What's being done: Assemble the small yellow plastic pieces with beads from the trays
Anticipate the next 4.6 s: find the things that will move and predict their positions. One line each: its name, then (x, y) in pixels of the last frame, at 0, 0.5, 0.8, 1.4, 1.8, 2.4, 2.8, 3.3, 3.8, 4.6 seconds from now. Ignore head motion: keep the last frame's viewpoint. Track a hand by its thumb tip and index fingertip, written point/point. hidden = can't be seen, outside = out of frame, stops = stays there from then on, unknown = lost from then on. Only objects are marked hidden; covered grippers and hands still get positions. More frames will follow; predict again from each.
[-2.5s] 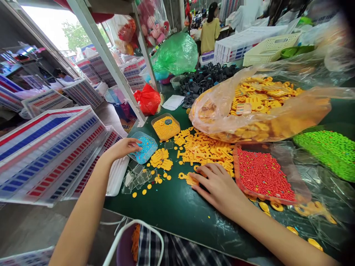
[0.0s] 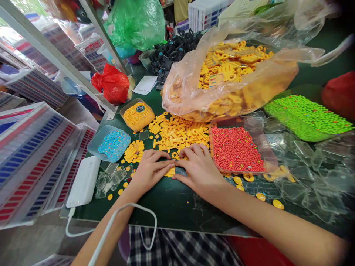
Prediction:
left hand: (173, 165)/(176, 163) (119, 138)/(121, 140) (167, 155)/(164, 156) (171, 165)/(170, 167) (167, 166)/(169, 165) (171, 162)/(169, 164) (165, 158)/(164, 160) (116, 117)/(119, 119) (137, 126)/(137, 126) (135, 119)/(136, 114)

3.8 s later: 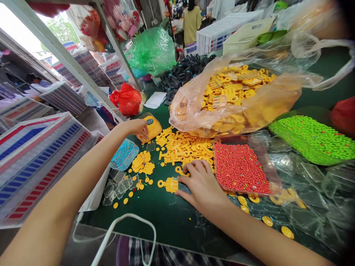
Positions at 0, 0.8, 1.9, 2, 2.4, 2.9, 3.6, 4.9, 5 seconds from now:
yellow slotted plastic piece with ring: (170, 185) (170, 184) (171, 186) (171, 185) (172, 187) (183, 185) (193, 183) (165, 190) (168, 189)
left hand: (146, 138)/(146, 138) (145, 131)/(146, 126) (171, 181)/(173, 172) (170, 179)/(172, 172) (177, 183)/(177, 180) (192, 190)/(193, 190) (193, 183)/(196, 187) (170, 182)/(170, 186) (169, 181)/(169, 186)
right hand: (174, 192)/(180, 183) (174, 191)/(179, 182) (174, 189)/(178, 182) (175, 190)/(177, 182) (186, 190)/(182, 183) (201, 174)/(191, 173) (198, 172)/(192, 170) (239, 168)/(235, 165) (236, 169)/(233, 167)

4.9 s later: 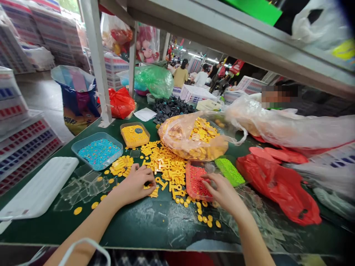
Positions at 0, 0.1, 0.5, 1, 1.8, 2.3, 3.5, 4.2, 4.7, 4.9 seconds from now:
left hand: (156, 186)/(153, 190) (155, 185)/(153, 190) (155, 185)/(152, 188) (159, 175)/(157, 176) (153, 160)/(150, 163) (154, 184)/(155, 182) (150, 183)/(149, 187) (152, 191)/(149, 192) (149, 192)/(147, 192) (149, 192)/(146, 194)
right hand: (204, 181)/(201, 180) (202, 182)/(199, 181) (200, 184)/(197, 183) (198, 184)/(198, 185) (202, 176)/(202, 179) (159, 191)/(159, 193) (156, 193)/(152, 190) (165, 183)/(162, 186) stops

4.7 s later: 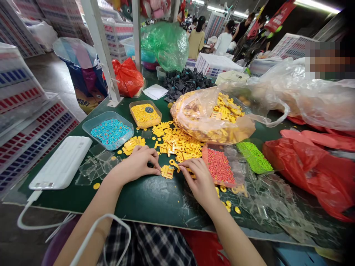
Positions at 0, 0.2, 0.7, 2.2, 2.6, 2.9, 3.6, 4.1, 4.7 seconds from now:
left hand: (161, 173)/(159, 174) (161, 174)/(158, 175) (181, 169)/(173, 168) (162, 159)/(165, 155) (164, 165)/(168, 161) (166, 165)/(167, 165) (168, 165)/(165, 167) stops
right hand: (181, 167)/(178, 168) (179, 168)/(176, 169) (231, 162)/(228, 156) (255, 154)/(256, 156) (179, 181)/(179, 181) (170, 177)/(170, 177) (170, 178)/(167, 176) (173, 176)/(168, 172) (171, 178)/(166, 174)

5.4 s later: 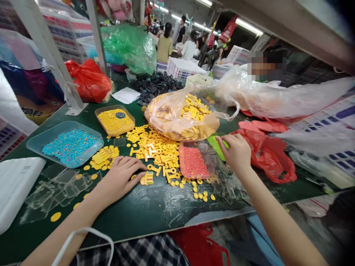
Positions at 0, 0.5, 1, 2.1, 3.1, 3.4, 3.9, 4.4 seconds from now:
clear plastic cover: hidden (219, 187) (217, 177) (145, 176) (147, 180) stops
left hand: (145, 174)/(145, 172) (145, 174)/(144, 171) (143, 174)/(144, 173) (144, 180)/(142, 183) (146, 191)/(148, 175) (148, 188)/(146, 175) (148, 187)/(148, 175) (146, 184)/(147, 173)
right hand: (214, 140)/(215, 144) (214, 187)/(220, 182) (214, 176)/(216, 167) (145, 182)/(144, 168) (148, 188)/(148, 176) (150, 184)/(149, 172) (151, 184)/(150, 175) (148, 185)/(147, 169)

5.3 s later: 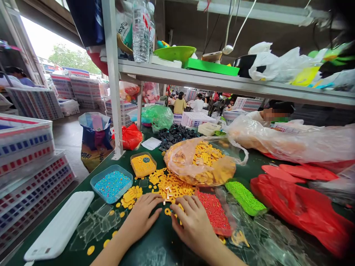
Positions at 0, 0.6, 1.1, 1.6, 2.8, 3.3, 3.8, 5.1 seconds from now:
left hand: (160, 210)/(166, 202) (174, 195)/(174, 190) (172, 182)/(170, 184) (173, 181)/(171, 181) (172, 180)/(171, 179) (160, 186)/(163, 187) (160, 199)/(160, 200) (163, 201)/(161, 199)
right hand: (175, 211)/(171, 211) (174, 220)/(171, 221) unknown

